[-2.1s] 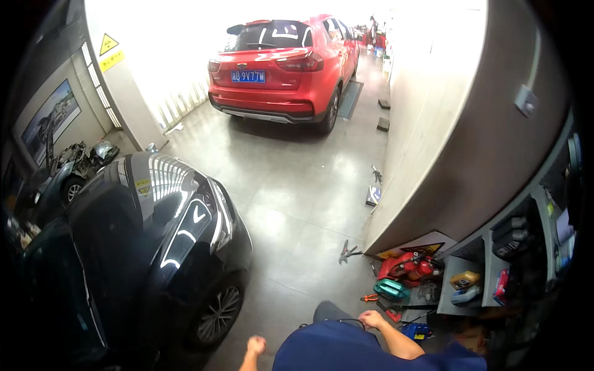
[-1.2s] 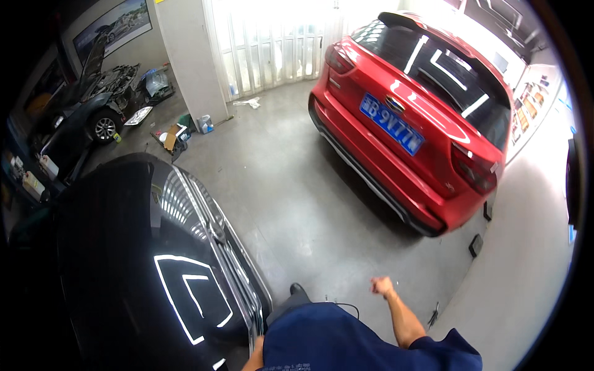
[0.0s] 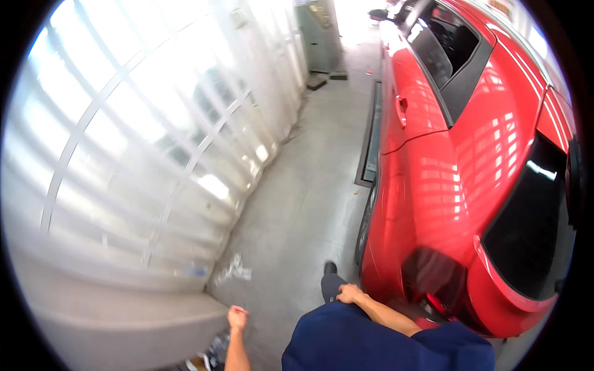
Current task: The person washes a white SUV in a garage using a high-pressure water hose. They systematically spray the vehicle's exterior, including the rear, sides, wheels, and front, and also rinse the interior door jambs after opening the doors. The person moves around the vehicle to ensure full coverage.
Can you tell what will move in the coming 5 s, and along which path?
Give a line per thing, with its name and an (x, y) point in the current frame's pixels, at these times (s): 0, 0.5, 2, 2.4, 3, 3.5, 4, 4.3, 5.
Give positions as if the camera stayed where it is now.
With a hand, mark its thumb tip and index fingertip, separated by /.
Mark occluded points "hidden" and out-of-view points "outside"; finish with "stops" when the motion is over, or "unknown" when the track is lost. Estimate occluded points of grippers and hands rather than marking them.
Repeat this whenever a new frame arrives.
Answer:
left hand: (243, 312)/(242, 312) (276, 220)/(278, 222) (352, 31)/(352, 33) (356, 32)/(355, 33) (359, 5)/(359, 7) (343, 19)/(344, 20) outside outside outside
right hand: (335, 298)/(340, 292) (337, 171)/(340, 174) (383, 41)/(384, 42) (383, 20)/(383, 21) (382, 26)/(384, 27) (356, 10)/(356, 11) (336, 14)/(336, 14) (322, 17)/(321, 17) (308, 3)/(300, 5)

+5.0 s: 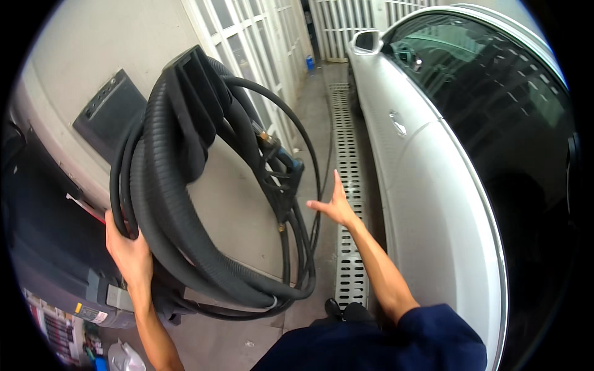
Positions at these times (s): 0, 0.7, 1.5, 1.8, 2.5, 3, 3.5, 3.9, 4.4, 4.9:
black pressure washer spray gun: (283, 184) (293, 173) (300, 191) (288, 195) (297, 154) (285, 172) (291, 184) (303, 165) (334, 99) (348, 168)
smooth black high-pressure hose: (130, 204) (166, 27) (185, 60) (186, 69) (199, 56) (195, 48) (197, 63) (217, 55) (314, 149) (249, 280)
left hand: (142, 215)/(126, 214) (81, 93)/(70, 102) (96, 134)/(88, 132) (114, 148)/(92, 158) (102, 128)/(95, 121) (130, 79)/(108, 95) (126, 102)/(118, 99) (110, 117)/(104, 104) (66, 171)/(65, 135) (173, 315)/(158, 317)
right hand: (310, 205)/(339, 172) (292, 182)/(308, 167) (300, 190)/(307, 179) (292, 202)/(298, 192) (305, 160)/(312, 152) (291, 123)/(274, 137) (300, 173)/(279, 162) (295, 163)/(283, 151) (321, 77)/(326, 71) (360, 150)/(359, 139)

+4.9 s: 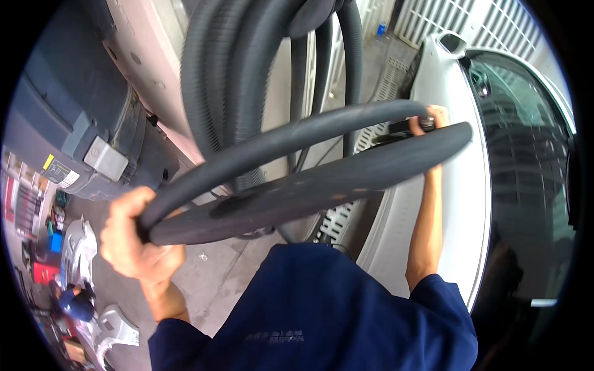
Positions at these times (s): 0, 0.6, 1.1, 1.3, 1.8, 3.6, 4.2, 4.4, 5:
black pressure washer spray gun: (405, 129) (313, 279) (244, 358) (214, 370) (189, 367) hidden hidden hidden hidden
smooth black high-pressure hose: (297, 181) (228, 298) (206, 338) (176, 349) (142, 350) outside outside outside hidden
left hand: (166, 200)/(147, 196) (168, 298)/(164, 296) (188, 359)/(187, 355) (174, 367)/(173, 363) outside/(151, 370) outside outside outside outside
right hand: (417, 120)/(423, 111) (304, 275)/(312, 272) (215, 356)/(214, 354) outside (187, 367)/(191, 370) unknown

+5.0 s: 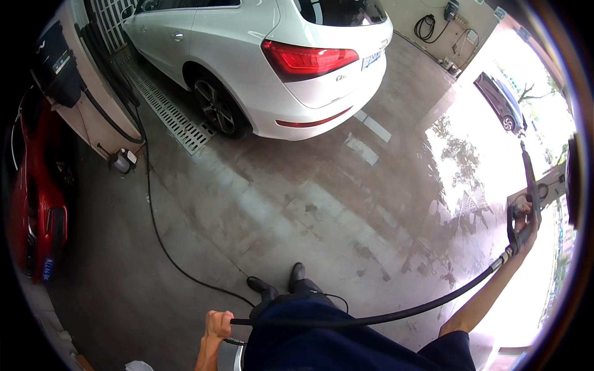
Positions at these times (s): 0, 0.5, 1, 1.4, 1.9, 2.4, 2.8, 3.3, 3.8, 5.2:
black pressure washer spray gun: (525, 199) (391, 198) (374, 255) (308, 295) (218, 46) (170, 132) (149, 125) (220, 157) (178, 107) (132, 104)
smooth black high-pressure hose: (325, 323) (309, 314) (279, 307) (230, 317) (159, 310) (158, 327) (150, 320) (144, 314) (112, 194) (101, 121)
left hand: (230, 314)/(230, 321) (208, 304)/(211, 313) (221, 263)/(217, 274) (215, 279)/(213, 288) (180, 279)/(185, 290) (129, 296)/(142, 306) (122, 303)/(135, 312) (102, 277)/(114, 289) (99, 174)/(100, 188) (130, 107)/(125, 113)
right hand: (531, 209)/(529, 204) (387, 203)/(390, 200) (366, 273)/(373, 266) (315, 323)/(331, 305) (228, 133)/(246, 108) (173, 138)/(186, 130) (154, 135)/(161, 131) (215, 161)/(226, 161) (179, 119)/(187, 111) (121, 110)/(135, 107)

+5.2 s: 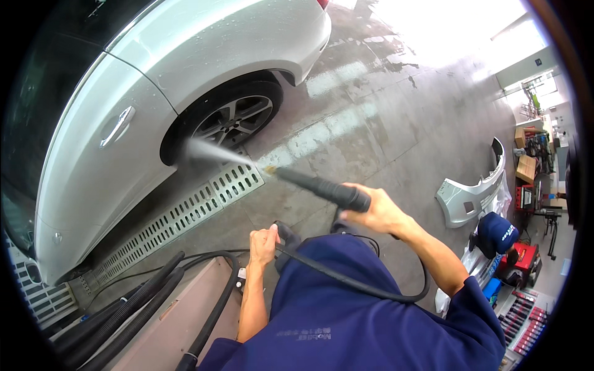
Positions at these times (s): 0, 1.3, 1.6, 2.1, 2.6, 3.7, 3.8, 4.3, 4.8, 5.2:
black pressure washer spray gun: (329, 190) hidden hidden hidden outside (470, 18) (463, 16) outside outside outside
smooth black high-pressure hose: (334, 275) (497, 38) outside outside (477, 20) (476, 36) (472, 35) (442, 7) outside outside
left hand: (273, 226)/(276, 241) (385, 68)/(385, 81) (378, 68)/(376, 73) (422, 24)/(421, 29) (450, 25)/(453, 33) (464, 39)/(466, 47) (462, 37)/(464, 44) (438, 11)/(439, 16) outside outside

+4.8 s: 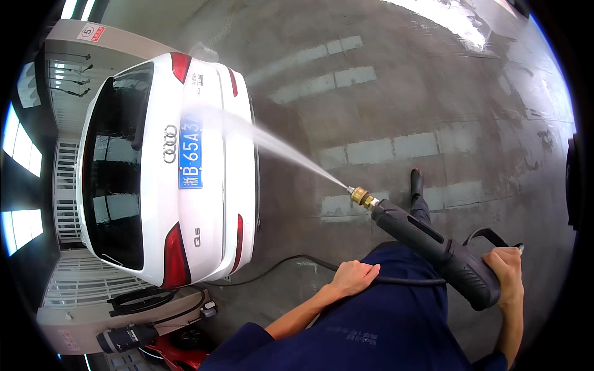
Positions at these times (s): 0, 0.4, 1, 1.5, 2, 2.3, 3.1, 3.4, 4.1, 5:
black pressure washer spray gun: (444, 254) (407, 33) outside outside outside outside (198, 6) (185, 12) (168, 44) (171, 48)
smooth black high-pressure hose: (339, 269) (357, 136) outside outside outside outside outside outside (195, 13) (178, 30)
left hand: (378, 265)/(366, 277) (389, 160)/(383, 182) (356, 12)/(363, 29) outside outside outside (219, 4)/(220, 3) (215, 7)/(218, 6) (200, 23)/(204, 22) (180, 33)/(182, 32)
right hand: (475, 283)/(488, 268) (456, 27)/(456, 19) outside outside outside outside (203, 1)/(203, 2) (190, 6)/(190, 8) (170, 40)/(170, 42) (171, 44)/(172, 47)

